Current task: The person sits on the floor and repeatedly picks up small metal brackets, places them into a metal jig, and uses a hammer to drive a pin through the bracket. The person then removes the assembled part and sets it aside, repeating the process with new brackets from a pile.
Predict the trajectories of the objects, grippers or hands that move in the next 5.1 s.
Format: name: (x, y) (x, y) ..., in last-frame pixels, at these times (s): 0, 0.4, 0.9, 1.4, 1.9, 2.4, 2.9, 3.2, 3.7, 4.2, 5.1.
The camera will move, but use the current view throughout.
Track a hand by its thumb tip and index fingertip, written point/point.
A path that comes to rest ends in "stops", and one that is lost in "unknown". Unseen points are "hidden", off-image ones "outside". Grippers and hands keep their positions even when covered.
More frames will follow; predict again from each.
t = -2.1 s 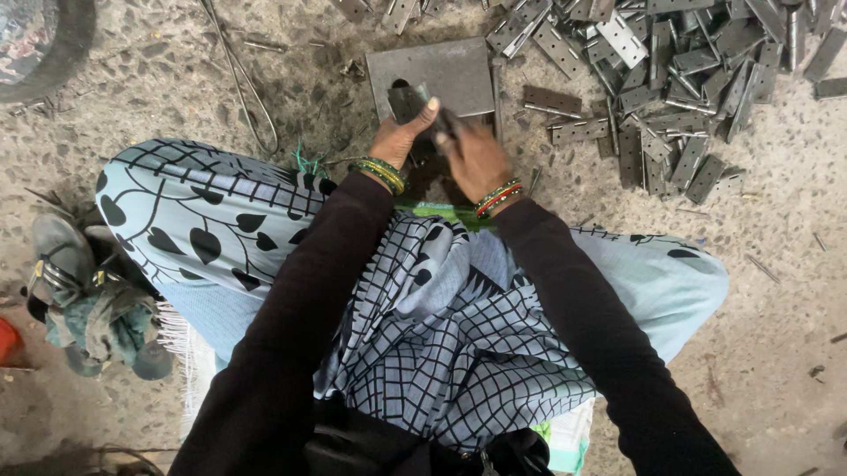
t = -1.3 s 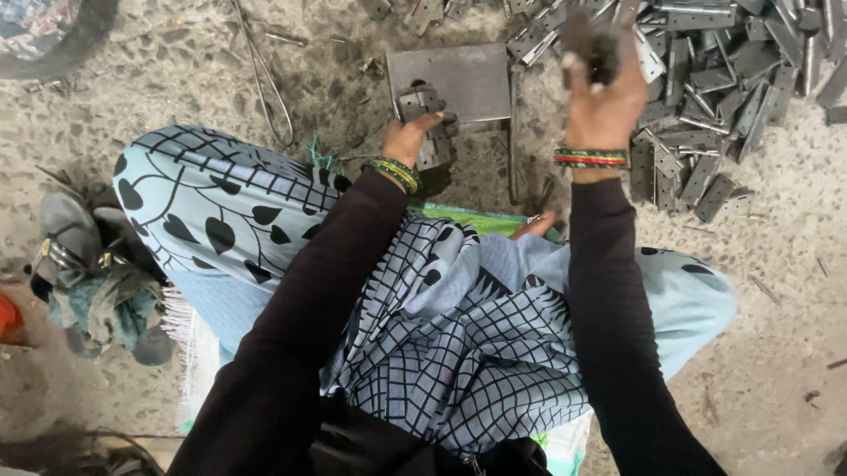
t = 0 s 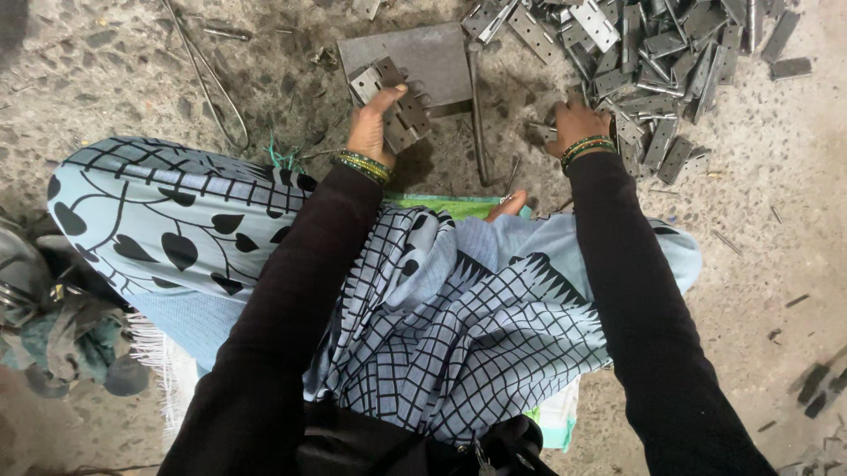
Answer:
stack of metal hinges: (390, 100) (380, 100) (379, 104) (382, 111) (388, 110) (412, 118) (409, 123) (416, 115) (397, 111) (389, 119) (399, 119)
steel hinge: (544, 130) (542, 83) (491, 118) (435, 95) (440, 96) hidden hidden hidden hidden hidden hidden
steel hinge: hidden hidden hidden hidden hidden hidden (564, 96) (440, 106) hidden hidden hidden
steel hinge: hidden hidden hidden hidden hidden hidden hidden hidden (565, 123) (458, 102) (441, 93)
left hand: (399, 90)/(406, 88) (392, 93)/(358, 105) (392, 95)/(391, 92) (393, 93)/(392, 94) (399, 95)/(395, 95) (404, 104)/(421, 92) (412, 104)/(415, 103) (399, 106)/(417, 104) (392, 92)/(402, 88) (377, 84)/(392, 74) (411, 107)/(392, 94)
right hand: (549, 152)/(564, 115) (535, 96)/(535, 85) (488, 118)/(503, 100) (450, 112)/(451, 73) (452, 111)/(461, 86) (487, 92)/(501, 81) (567, 106)/(585, 100) (528, 87)/(544, 69) (576, 93)/(589, 97) (472, 94)/(467, 96) (462, 99)/(463, 99)

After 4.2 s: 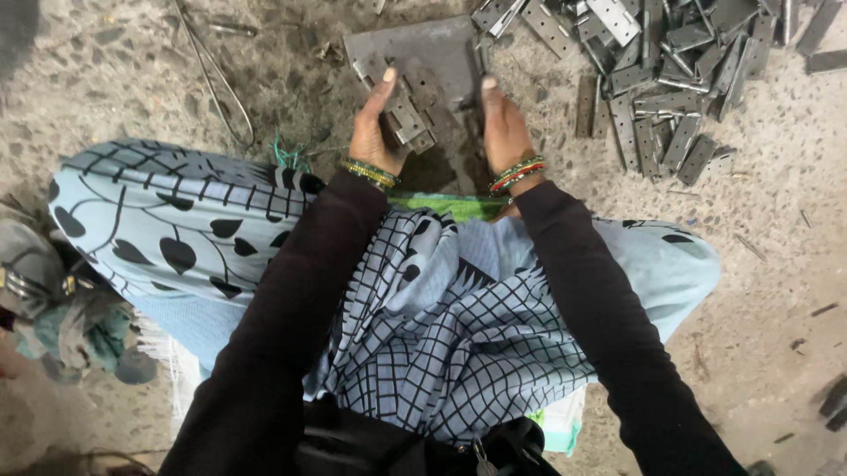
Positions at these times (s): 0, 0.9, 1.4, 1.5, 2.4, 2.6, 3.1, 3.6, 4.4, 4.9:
stack of metal hinges: (400, 108) (412, 108) (396, 97) (408, 100) (410, 100) (410, 102) (411, 104) (398, 88) (398, 82) (397, 91)
steel hinge: (474, 90) (455, 82) hidden hidden hidden hidden hidden hidden hidden hidden
dark steel hinge: (586, 106) (586, 106) (586, 106) (585, 104) (571, 88) (566, 98) (529, 60) hidden hidden hidden
long steel hinge: (547, 28) (547, 28) (547, 28) (547, 28) (547, 28) (547, 28) (551, 24) (554, 21) (513, 55) (487, 76)
left hand: (387, 72)/(404, 61) (423, 95)/(405, 81) (416, 93)/(406, 82) (417, 93)/(405, 80) (421, 94)/(407, 77) (421, 96)/(406, 79) (415, 91)/(402, 76) (413, 89)/(403, 73) (405, 76)/(393, 65) (408, 82)/(399, 73)
right hand: (488, 82)/(484, 84) (476, 88)/(478, 87) (469, 106)/(475, 89) (542, 80)/(563, 82) (548, 92)/(593, 95) (547, 101)/(586, 101) (530, 79)/(538, 64) (536, 49)/(562, 21) (539, 59)/(513, 65) (519, 82)/(506, 94)

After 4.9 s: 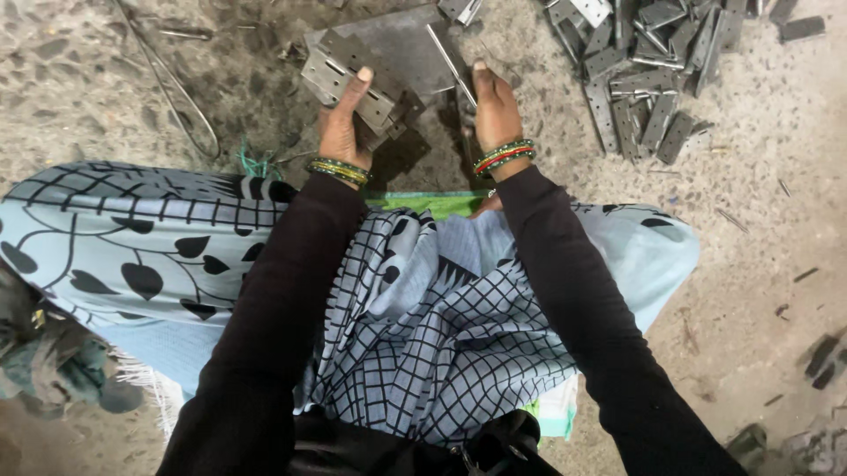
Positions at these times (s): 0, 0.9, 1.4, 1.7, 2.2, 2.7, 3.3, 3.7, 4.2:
metal hammer: (464, 126) (464, 126) (464, 126) (464, 126) (464, 126) (457, 69) outside outside (447, 17)
stack of metal hinges: (355, 87) (355, 82) (364, 78) (361, 77) (364, 79) (404, 48) (402, 50) stops
long steel hinge: (450, 63) (448, 63) (442, 56) (413, 71) hidden hidden hidden hidden hidden
left hand: (364, 77)/(356, 68) (366, 74)/(355, 63) (375, 74)/(355, 62) (383, 77)/(345, 65) (383, 75)/(368, 62) (427, 81)/(402, 15) (424, 78)/(406, 24) (417, 83)/(400, 28) (418, 80)/(399, 29)
right hand: (483, 68)/(472, 81) (457, 77)/(460, 83) (458, 71)/(457, 71) (436, 74)/(440, 68) (392, 115)/(383, 99) (462, 107)/(483, 108) (549, 66)/(516, 68) (512, 56)/(502, 75) (468, 83)/(472, 82)

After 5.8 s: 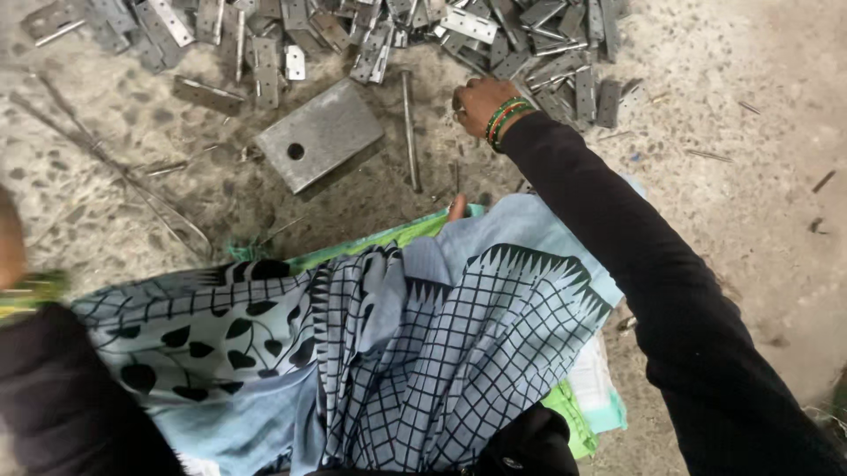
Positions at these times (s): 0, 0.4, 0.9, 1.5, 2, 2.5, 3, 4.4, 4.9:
stack of metal hinges: hidden (346, 186) (331, 178) (324, 178) (301, 165) (344, 111) hidden (299, 172) (300, 169)
shiny steel hinge: hidden hidden (477, 68) (355, 142) (308, 159) hidden hidden hidden hidden
steel hinge: hidden hidden hidden hidden hidden hidden hidden (511, 99) (366, 97)
right hand: (464, 117)/(471, 105) (591, 96)/(605, 89) (483, 78)/(496, 79) (371, 150)/(376, 149) (521, 91)/(536, 48) (216, 160)/(216, 129) outside (514, 131)/(527, 112) (364, 126)/(369, 94)

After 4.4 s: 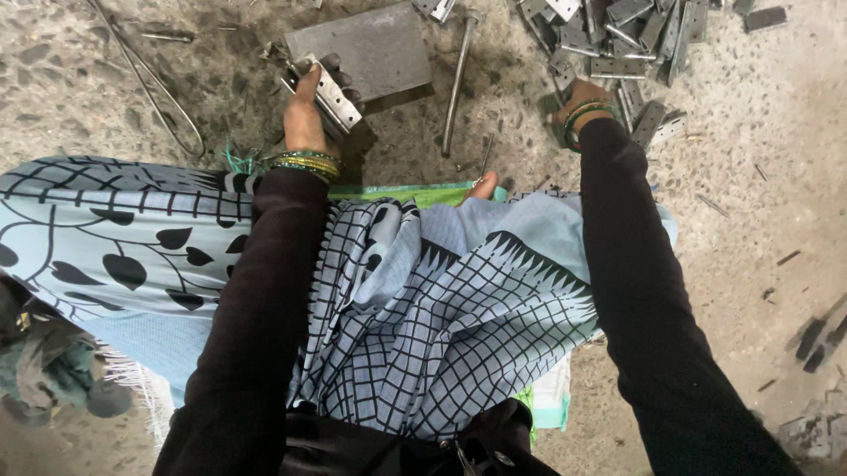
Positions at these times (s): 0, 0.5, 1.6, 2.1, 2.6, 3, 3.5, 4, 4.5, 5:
stack of metal hinges: (324, 97) (327, 94) (357, 108) (368, 102) (359, 103) (348, 103) (345, 96) (344, 90) (349, 105) (356, 100)
steel hinge: (562, 79) (439, 32) (391, 77) hidden hidden hidden hidden hidden hidden hidden
steel hinge: hidden hidden hidden hidden hidden (451, 26) (418, 74) (381, 88) (413, 68) (385, 84)
left hand: (315, 67)/(334, 68) (318, 65)/(337, 63) (364, 76)/(373, 81) (358, 69)/(375, 74) (345, 68)/(367, 72) (351, 74)/(364, 80) (365, 76)/(365, 78) (375, 89)/(370, 81) (359, 74)/(368, 78) (378, 87)/(367, 85)
right hand: (554, 117)/(573, 99) (431, 69)/(440, 28) (411, 85)/(414, 83) (637, 49)/(653, 51) (619, 91)/(622, 88) (484, 31)/(467, 32) (438, 77)/(434, 102) (406, 96)/(405, 108) (428, 64)/(430, 95) (409, 106)/(416, 109)

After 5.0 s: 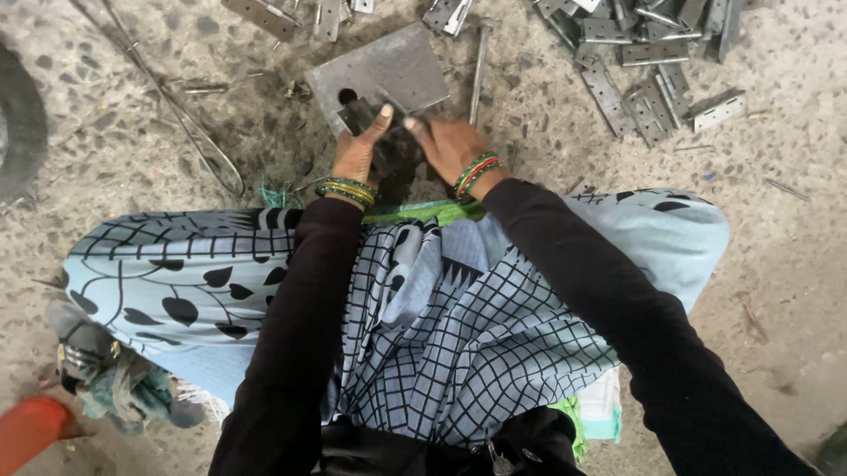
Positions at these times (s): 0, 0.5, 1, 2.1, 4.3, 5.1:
long steel hinge: (606, 95) (606, 95) (596, 79) (442, 59) hidden hidden
left hand: (383, 114)/(378, 111) (361, 107)/(374, 106) (348, 113)/(371, 111) (345, 90)/(344, 113) (375, 123)/(377, 128) (384, 124)/(378, 125)
right hand: (418, 128)/(428, 127) (418, 105)/(420, 98) (598, 92)/(626, 76) (439, 98)/(436, 84) (727, 18)/(748, 4) (629, 93)/(653, 78)

